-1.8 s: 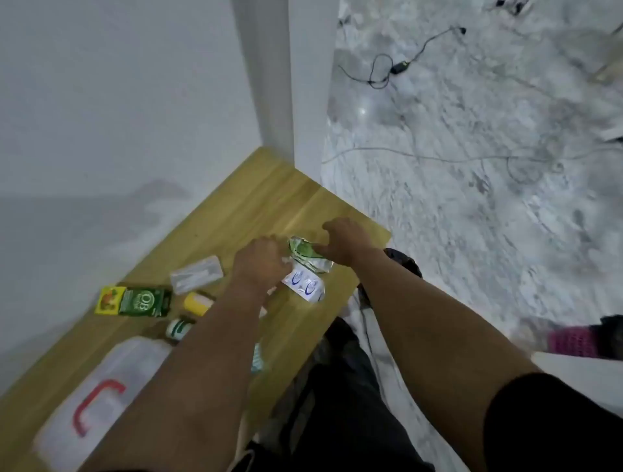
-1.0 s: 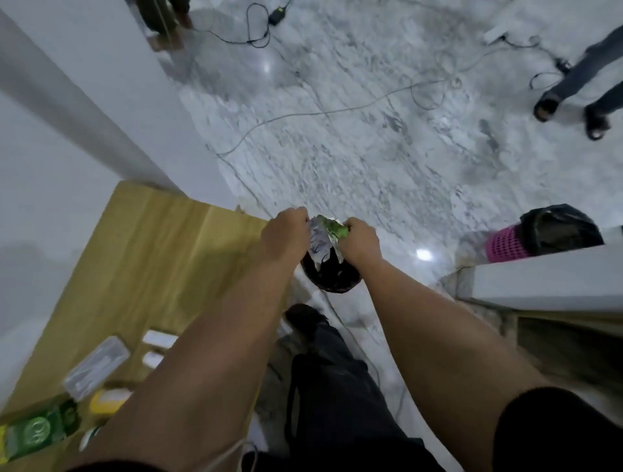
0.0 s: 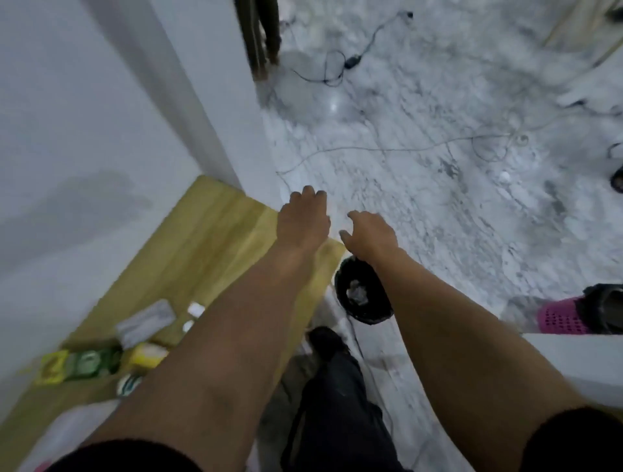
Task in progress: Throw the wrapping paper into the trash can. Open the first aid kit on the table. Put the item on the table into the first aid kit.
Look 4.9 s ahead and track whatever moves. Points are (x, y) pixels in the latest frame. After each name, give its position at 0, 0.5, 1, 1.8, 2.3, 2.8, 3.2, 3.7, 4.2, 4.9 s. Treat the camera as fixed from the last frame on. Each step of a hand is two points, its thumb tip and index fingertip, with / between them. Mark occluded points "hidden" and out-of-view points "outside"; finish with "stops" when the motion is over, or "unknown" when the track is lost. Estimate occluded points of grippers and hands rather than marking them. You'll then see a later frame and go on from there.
white first aid kit with clear lid: (68, 433) (68, 433) (68, 433) outside outside (80, 467) (86, 438) (81, 462) (82, 459) (84, 451)
green and yellow medicine box: (82, 364) (82, 364) (82, 364) (82, 364) (82, 364) (82, 364) (82, 364) (65, 383) (33, 422) outside
left hand: (321, 213)/(318, 200) outside outside outside outside outside outside outside outside outside
right hand: (341, 230)/(352, 219) (30, 328)/(38, 284) outside outside outside outside (7, 404)/(34, 389) (93, 386)/(97, 372) (64, 406)/(40, 377) (100, 465)/(68, 449)

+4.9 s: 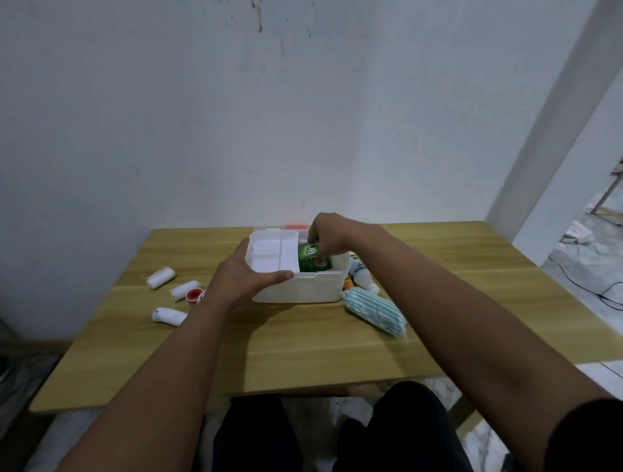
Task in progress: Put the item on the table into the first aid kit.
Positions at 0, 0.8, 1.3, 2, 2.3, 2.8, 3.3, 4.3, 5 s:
clear flat plastic packet: (388, 249) (388, 249) (388, 249) (364, 206) (324, 242) (311, 257) hidden hidden hidden
pack of blue face masks: (374, 310) (374, 310) (374, 310) (374, 310) (374, 310) (374, 310) (376, 313) (379, 318) (323, 264)
right hand: (318, 265)/(314, 243) (291, 241)/(294, 228) (368, 210)/(359, 207) (374, 218)/(376, 203) (341, 241)/(335, 226) (301, 242)/(299, 227) (292, 240)/(290, 233) (366, 327)/(374, 297) (332, 266)/(322, 248)

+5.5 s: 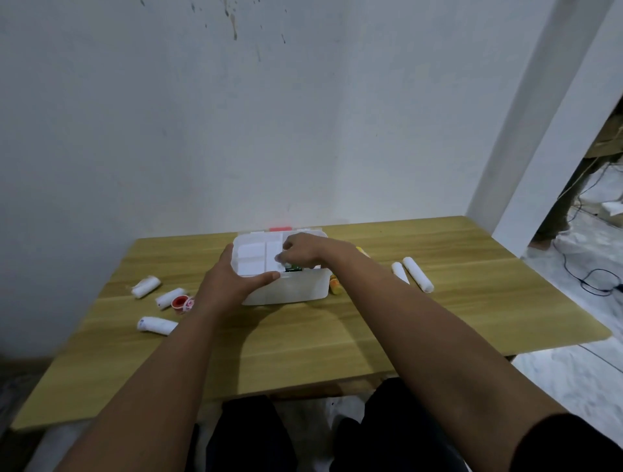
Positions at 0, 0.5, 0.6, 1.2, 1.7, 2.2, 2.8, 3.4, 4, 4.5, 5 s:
small orange bottle with red cap: (335, 285) (335, 285) (335, 285) (335, 285) (337, 277) (339, 268) (302, 244) hidden hidden (307, 264) (307, 264)
right hand: (279, 256)/(288, 259) (274, 257)/(282, 233) (275, 258)/(278, 240) (299, 225)/(293, 219) (339, 276)/(337, 280) (354, 268)/(357, 270) (305, 261)/(303, 247) (305, 268)/(308, 259) (308, 257)/(310, 252) (329, 231)/(328, 229) (353, 275)/(345, 270)

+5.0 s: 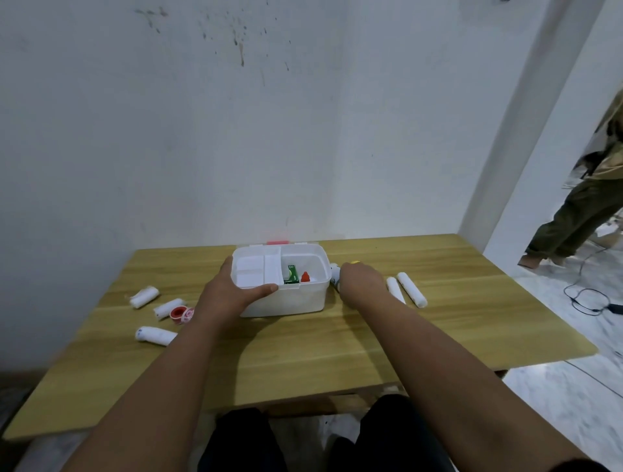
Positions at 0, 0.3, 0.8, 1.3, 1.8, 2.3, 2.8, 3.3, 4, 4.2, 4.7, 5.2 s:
white bottle with green label: (336, 275) (346, 260) (311, 257) (303, 252) stops
yellow bottle with white cap: (360, 274) (360, 274) (360, 274) (360, 274) (351, 273) (353, 247) (314, 264) (309, 269) stops
pair of long white bandage rolls: (405, 290) (405, 290) (405, 290) (405, 290) (405, 290) (405, 290) (405, 290) (405, 290) (392, 296) (371, 272) (325, 257) (316, 261)
right hand: (349, 289)/(341, 284) (359, 243)/(359, 242) (314, 242)/(315, 234) (327, 232)/(323, 230) (361, 270)/(361, 273) (353, 252)/(360, 232) (316, 264)/(317, 246) (323, 243)/(328, 239) (390, 292)/(392, 292) (364, 278)/(371, 256) (309, 268)/(322, 232) (305, 264)/(312, 240)

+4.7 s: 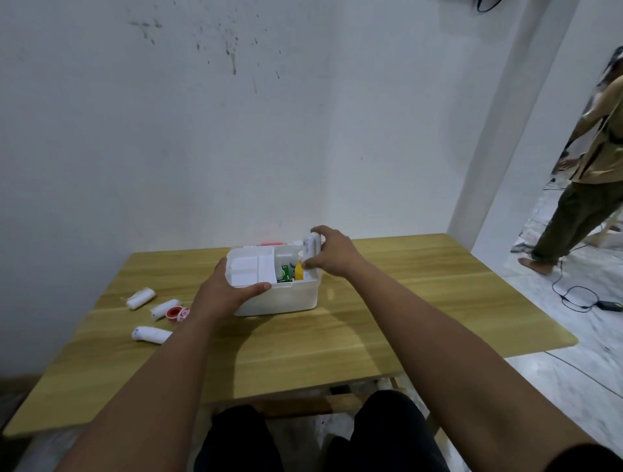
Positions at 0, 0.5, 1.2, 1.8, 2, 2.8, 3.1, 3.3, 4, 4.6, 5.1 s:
pair of long white bandage rolls: (311, 253) (304, 257) (307, 268) (308, 265) (296, 270) (287, 271) stops
pair of short white gauze rolls: (153, 304) (153, 304) (153, 304) (153, 304) (153, 304) (153, 304) (155, 303) (156, 302) (157, 295) (243, 256) (246, 259)
left hand: (270, 284)/(237, 257) (269, 284)/(238, 256) (269, 284)/(237, 257) (269, 284)/(238, 257) (269, 284)/(238, 256) (266, 280)/(245, 253) (174, 279)/(162, 264) (156, 304)/(148, 282) (156, 297)/(157, 291) (245, 261)/(244, 254) (236, 254)/(246, 245)
right hand: (301, 267)/(313, 233) (296, 263)/(304, 240) (305, 265)/(307, 264) (309, 253)/(316, 250) (296, 268)/(316, 245) (290, 287)/(303, 251) (292, 286)/(304, 245) (293, 286)/(303, 245) (293, 289)/(310, 244) stops

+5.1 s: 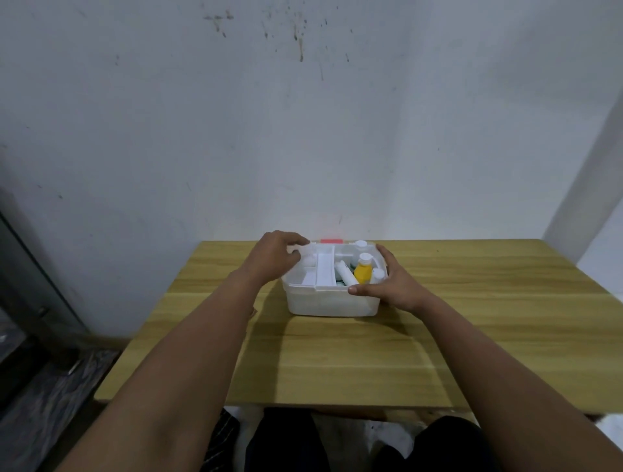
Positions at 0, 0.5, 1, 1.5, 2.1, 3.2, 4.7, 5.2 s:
red and white tape rolls: hidden (242, 309) (248, 315) (262, 314) (258, 302) (308, 267) (300, 276) (300, 276)
single long white bandage roll: (216, 332) (216, 332) (216, 332) (216, 332) (216, 332) (216, 332) (216, 332) (234, 305)
left hand: (295, 251)/(305, 242) (244, 298)/(240, 293) (268, 299)/(248, 290) (264, 306)/(262, 304) (263, 303)/(254, 296) (306, 274)/(307, 262) (236, 300)/(240, 288) (233, 307)/(231, 303)

